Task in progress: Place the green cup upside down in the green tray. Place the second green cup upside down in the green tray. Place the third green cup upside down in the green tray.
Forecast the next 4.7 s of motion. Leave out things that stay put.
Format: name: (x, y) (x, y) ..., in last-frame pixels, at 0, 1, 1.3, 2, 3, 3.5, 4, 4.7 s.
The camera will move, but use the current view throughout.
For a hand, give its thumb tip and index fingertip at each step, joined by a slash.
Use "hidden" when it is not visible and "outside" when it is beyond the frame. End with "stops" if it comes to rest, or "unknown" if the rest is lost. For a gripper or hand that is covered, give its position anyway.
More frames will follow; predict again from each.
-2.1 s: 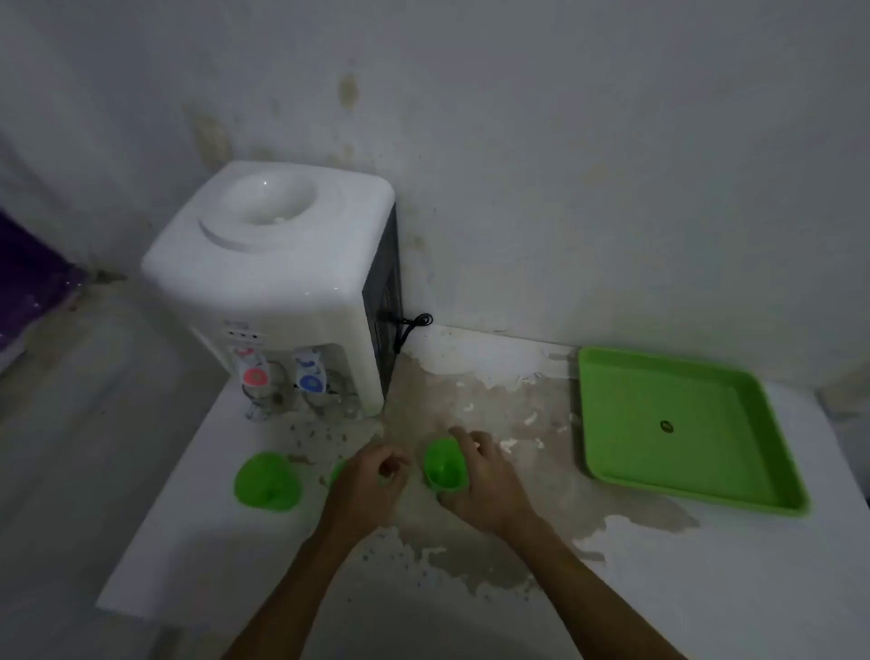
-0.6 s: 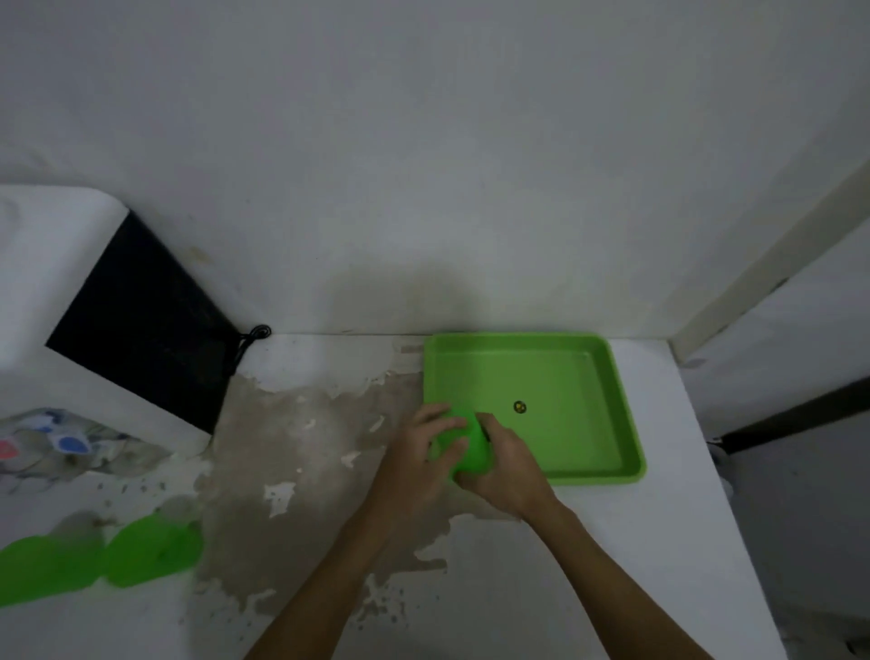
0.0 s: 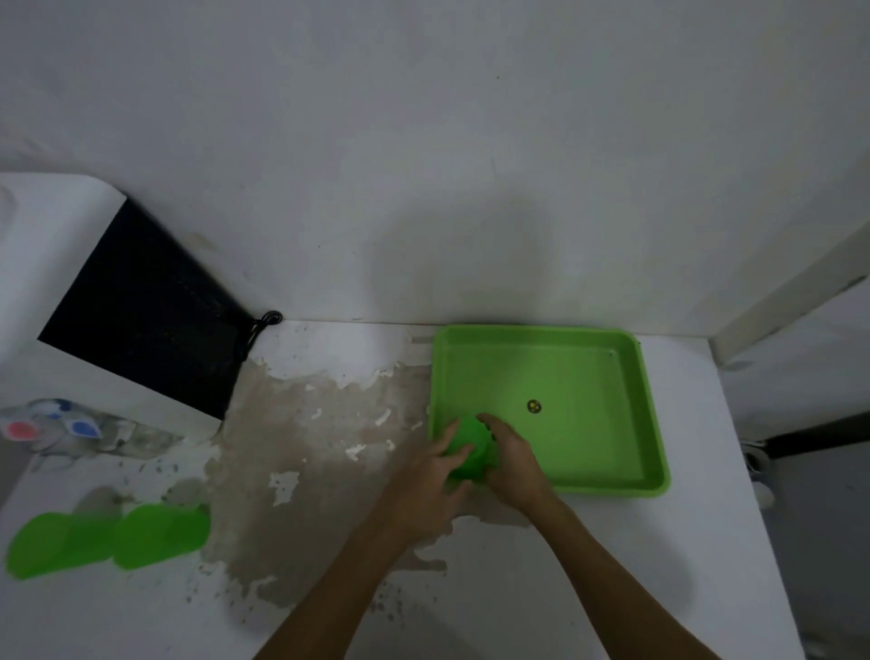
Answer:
green plastic cup: (160, 533) (176, 522) (189, 516) (418, 511) (540, 446) stops
green plastic cup: (61, 543) (61, 543) (61, 543) (61, 543) (61, 543) (61, 543) (61, 543) (93, 535)
left hand: (466, 479)/(473, 439) (170, 558)/(163, 501) (181, 546)/(174, 489) (393, 539)/(388, 490) (462, 487)/(467, 448) (328, 498)/(335, 491) (87, 550)/(81, 529) (71, 564)/(86, 520)
right hand: (481, 474)/(482, 417) (229, 501)/(219, 494) (241, 501)/(229, 496) (439, 494)/(434, 486) (525, 467)/(544, 412) (397, 467)/(401, 444) (186, 511)/(186, 496) (210, 512)/(212, 506)

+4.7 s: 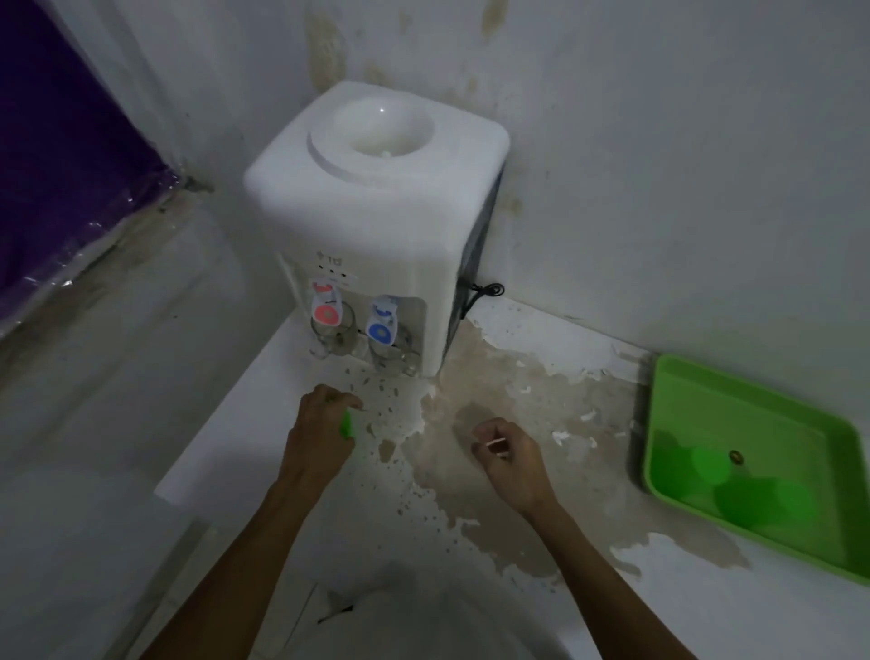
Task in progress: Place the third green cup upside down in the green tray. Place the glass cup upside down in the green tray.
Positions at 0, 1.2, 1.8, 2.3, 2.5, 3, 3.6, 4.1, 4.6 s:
green plastic cup: (337, 425) (785, 559) (792, 517) (817, 520) (828, 532) stops
clear glass cup: (391, 348) hidden hidden hidden hidden hidden (389, 349) (394, 385) (588, 439)
left hand: (343, 443)/(361, 411) (799, 543)/(805, 526) (744, 494)/(747, 482) (745, 492)/(761, 484) (688, 481)/(718, 478) (442, 416)/(450, 408) (402, 362)/(388, 316) (421, 404)/(389, 372) (617, 481)/(597, 412)
right hand: (477, 444)/(476, 439) (868, 558)/outside (831, 533)/outside outside (805, 495)/(809, 485) (525, 415)/(518, 415) (457, 388)/(453, 388) (484, 417)/(481, 418) (624, 431)/(573, 434)

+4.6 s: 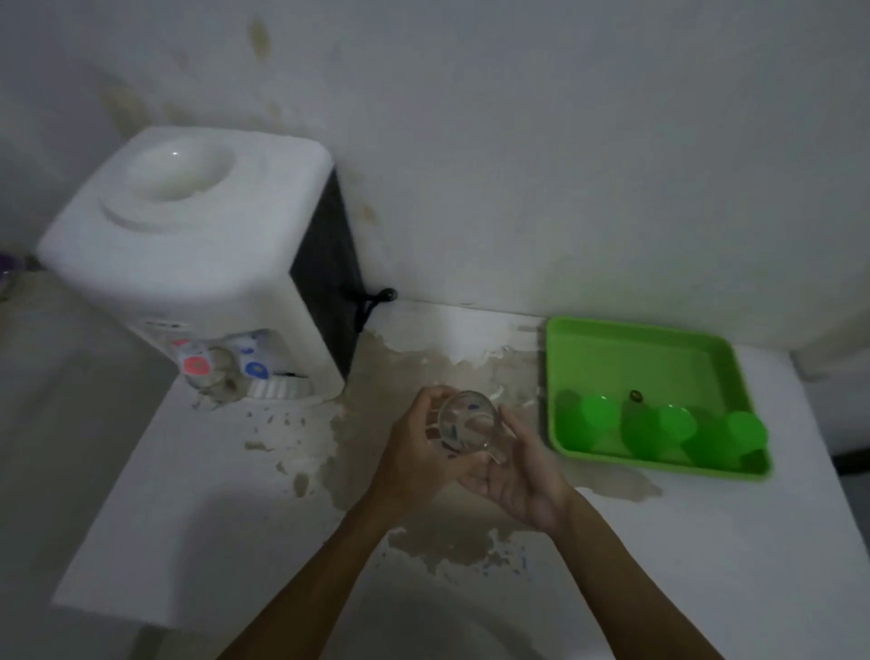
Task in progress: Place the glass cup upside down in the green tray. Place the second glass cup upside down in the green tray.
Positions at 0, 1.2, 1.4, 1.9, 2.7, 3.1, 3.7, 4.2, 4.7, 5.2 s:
clear glass cup: (464, 423) (624, 372) (621, 378) (610, 381) stops
clear glass cup: (217, 377) (217, 377) (217, 377) (217, 377) (217, 377) (213, 374) (268, 433) (508, 409) (703, 386) (709, 367)
left hand: (488, 457)/(459, 396) (591, 372)/(605, 355) (589, 375)/(598, 360) (532, 393)/(542, 379) (207, 410)/(182, 396) (236, 378)/(209, 359) (293, 446)/(259, 419) (537, 441)/(504, 384) (688, 416)/(670, 364) (652, 387)/(651, 370)
right hand: (493, 407)/(454, 421) (613, 391)/(623, 353) (619, 398)/(617, 360) (588, 368)/(596, 349) (290, 401)/(289, 402) (296, 404)/(291, 406) (357, 437)/(352, 436) (544, 411)/(502, 427) (725, 371)/(705, 368) (679, 385)/(702, 355)

